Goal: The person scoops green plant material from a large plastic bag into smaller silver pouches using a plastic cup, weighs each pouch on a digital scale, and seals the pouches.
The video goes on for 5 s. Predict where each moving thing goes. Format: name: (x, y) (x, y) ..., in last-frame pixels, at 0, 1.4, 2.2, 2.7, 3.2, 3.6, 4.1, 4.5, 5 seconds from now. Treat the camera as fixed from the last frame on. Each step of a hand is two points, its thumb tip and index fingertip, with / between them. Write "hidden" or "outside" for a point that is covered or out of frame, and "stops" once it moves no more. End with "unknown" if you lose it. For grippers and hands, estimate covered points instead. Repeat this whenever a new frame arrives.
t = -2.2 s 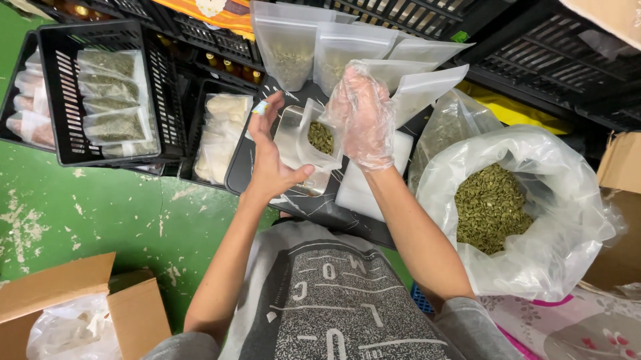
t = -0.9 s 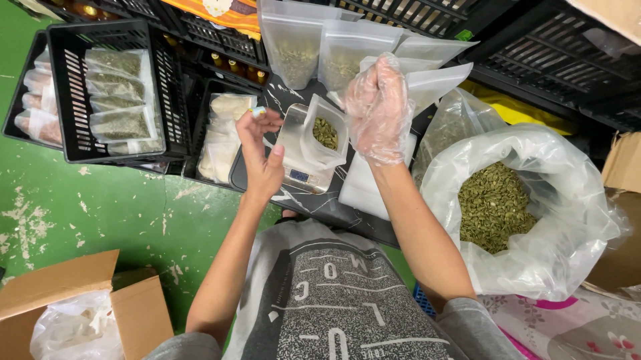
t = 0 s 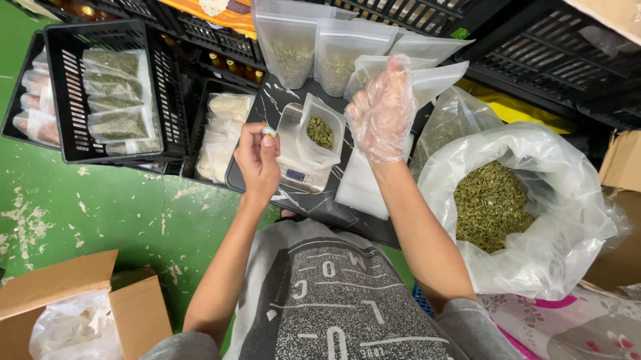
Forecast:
left hand: (265, 137)/(268, 136) (183, 216)/(200, 210) (190, 219)/(209, 220) (203, 217)/(220, 222) (217, 209)/(228, 212) (218, 208)/(228, 207) (214, 214)/(238, 217) (218, 205)/(242, 210) (339, 188)/(282, 128)
right hand: (396, 60)/(394, 104) (199, 99)/(242, 138) (183, 123)/(224, 161) (187, 135)/(230, 170) (220, 114)/(260, 148) (233, 108)/(264, 142) (243, 103)/(271, 137) (264, 86)/(288, 124) (391, 50)/(390, 95)

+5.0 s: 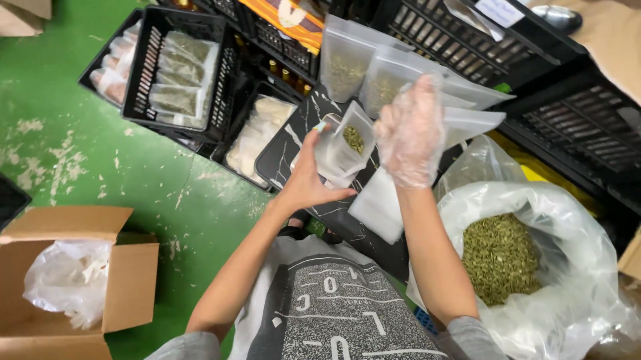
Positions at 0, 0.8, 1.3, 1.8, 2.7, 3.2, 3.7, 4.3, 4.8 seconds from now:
translucent zip pouch of green seeds: (351, 142) (375, 148) (368, 157) (359, 155) (354, 150) (439, 186) (498, 239) (489, 234) (501, 232)
left hand: (355, 193)/(319, 126) (356, 179)/(366, 125) (340, 176)/(366, 129) (330, 167)/(355, 122) (323, 164)/(349, 115) (398, 190)/(449, 149) (460, 231)/(521, 205) (467, 233)/(527, 204) (452, 235)/(508, 201)
right hand: (432, 76)/(422, 115) (429, 141)/(415, 137) (417, 154)/(407, 146) (399, 152)/(389, 144) (395, 143)/(389, 139) (477, 182)/(476, 195) (521, 236)/(514, 237) (511, 238)/(501, 239) (549, 247)/(546, 244)

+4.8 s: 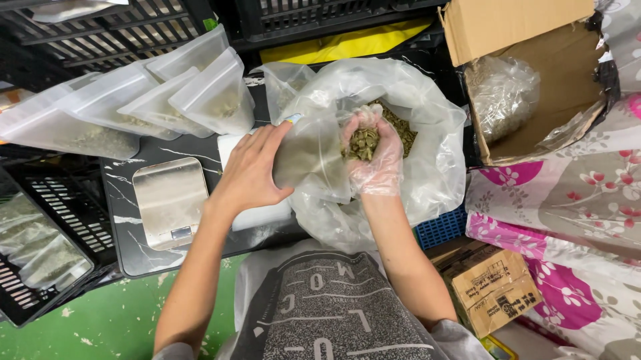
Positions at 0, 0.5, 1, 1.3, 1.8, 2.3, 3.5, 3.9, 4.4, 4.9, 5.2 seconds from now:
translucent zip pouch of green seeds: (309, 156) (210, 170) (158, 191) (140, 200) stops
handful of green seeds: (364, 142) (260, 144) (193, 158) (195, 156) (170, 143) (143, 149) (89, 175) (93, 174) (98, 172) (102, 170) (108, 157)
left hand: (288, 190)/(289, 127) (239, 187)/(166, 153) (184, 201)/(100, 187) (176, 217)/(77, 193) (85, 232)/(37, 225) (69, 239)/(42, 230) (66, 249)/(42, 243) (64, 253)/(42, 246) (71, 251)/(51, 246) stops
right hand: (373, 116)/(370, 115) (264, 109)/(255, 111) (185, 127)/(174, 130) (187, 122)/(181, 128) (155, 117)/(174, 140) (122, 111)/(148, 144) (50, 122)/(85, 159) (87, 111)/(120, 147) (84, 115)/(129, 147) (71, 109)/(97, 150) (79, 113)/(98, 144)

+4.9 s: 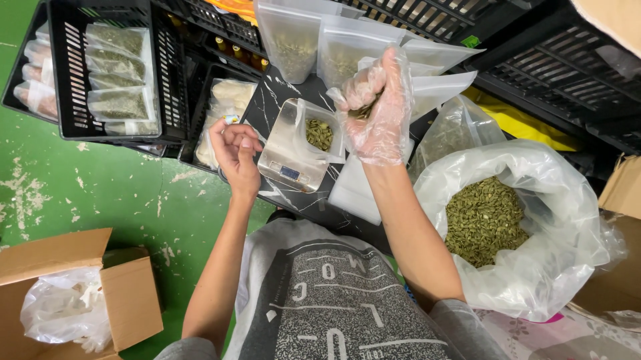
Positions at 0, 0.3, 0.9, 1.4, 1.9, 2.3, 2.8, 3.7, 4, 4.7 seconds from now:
left hand: (244, 138)/(232, 124) (244, 137)/(233, 123) (243, 138)/(233, 125) (242, 137)/(234, 125) (243, 137)/(233, 124) (243, 138)/(235, 125) (243, 137)/(235, 124) (303, 158)/(300, 141) (416, 205)/(419, 194) (435, 215)/(442, 205)
right hand: (392, 51)/(381, 94) (382, 54)/(377, 88) (380, 57)/(365, 88) (379, 55)/(370, 94) (377, 55)/(371, 93) (376, 55)/(370, 95) (376, 56)/(372, 98) (435, 76)/(423, 117) (576, 168)/(539, 197) (604, 241)/(581, 209)

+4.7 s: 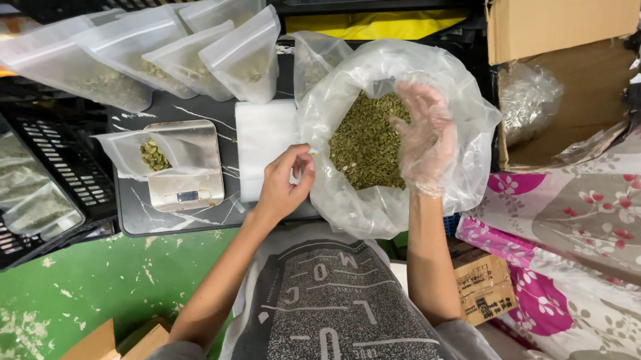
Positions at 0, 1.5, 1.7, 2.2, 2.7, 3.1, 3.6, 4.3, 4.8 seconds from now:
left hand: (311, 165)/(311, 152) (227, 205)/(226, 197) (232, 208)/(230, 198) (283, 174)/(285, 154) (282, 167)/(284, 148) (340, 148)/(332, 121) (334, 157)/(330, 143) (166, 202)/(160, 191) (124, 151)/(79, 108)
right hand: (441, 109)/(416, 87) (238, 137)/(234, 132) (243, 137)/(242, 133) (249, 101)/(240, 90) (353, 122)/(353, 109) (387, 127)/(379, 121) (387, 125)/(386, 103) (206, 154)/(194, 128) (147, 177)/(146, 138)

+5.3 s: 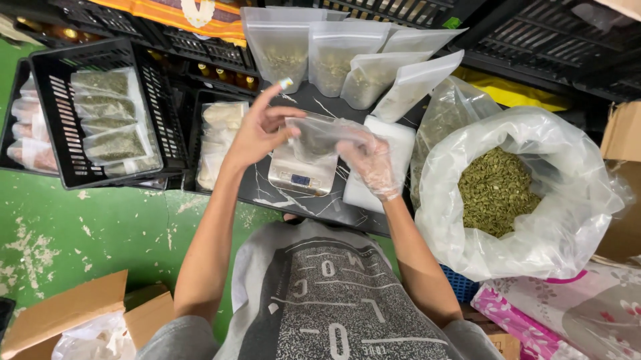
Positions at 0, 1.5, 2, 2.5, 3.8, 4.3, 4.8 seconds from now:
translucent zip pouch of green seeds: (319, 138) (290, 132) (307, 131) (374, 105) (447, 67) stops
empty translucent zip pouch: hidden hidden hidden hidden (377, 173) (377, 173) (378, 155)
left hand: (299, 132)/(285, 84) (279, 124)/(249, 91) (281, 116)/(253, 92) (352, 81)/(328, 59) (368, 198)/(383, 175) (362, 196)/(374, 178) (372, 171)/(361, 157)
right hand: (337, 142)/(339, 131) (288, 116)/(288, 115) (338, 128)/(335, 129) (422, 93)/(418, 98) (455, 93)/(453, 81) (437, 133)/(423, 123) (397, 169)/(395, 167)

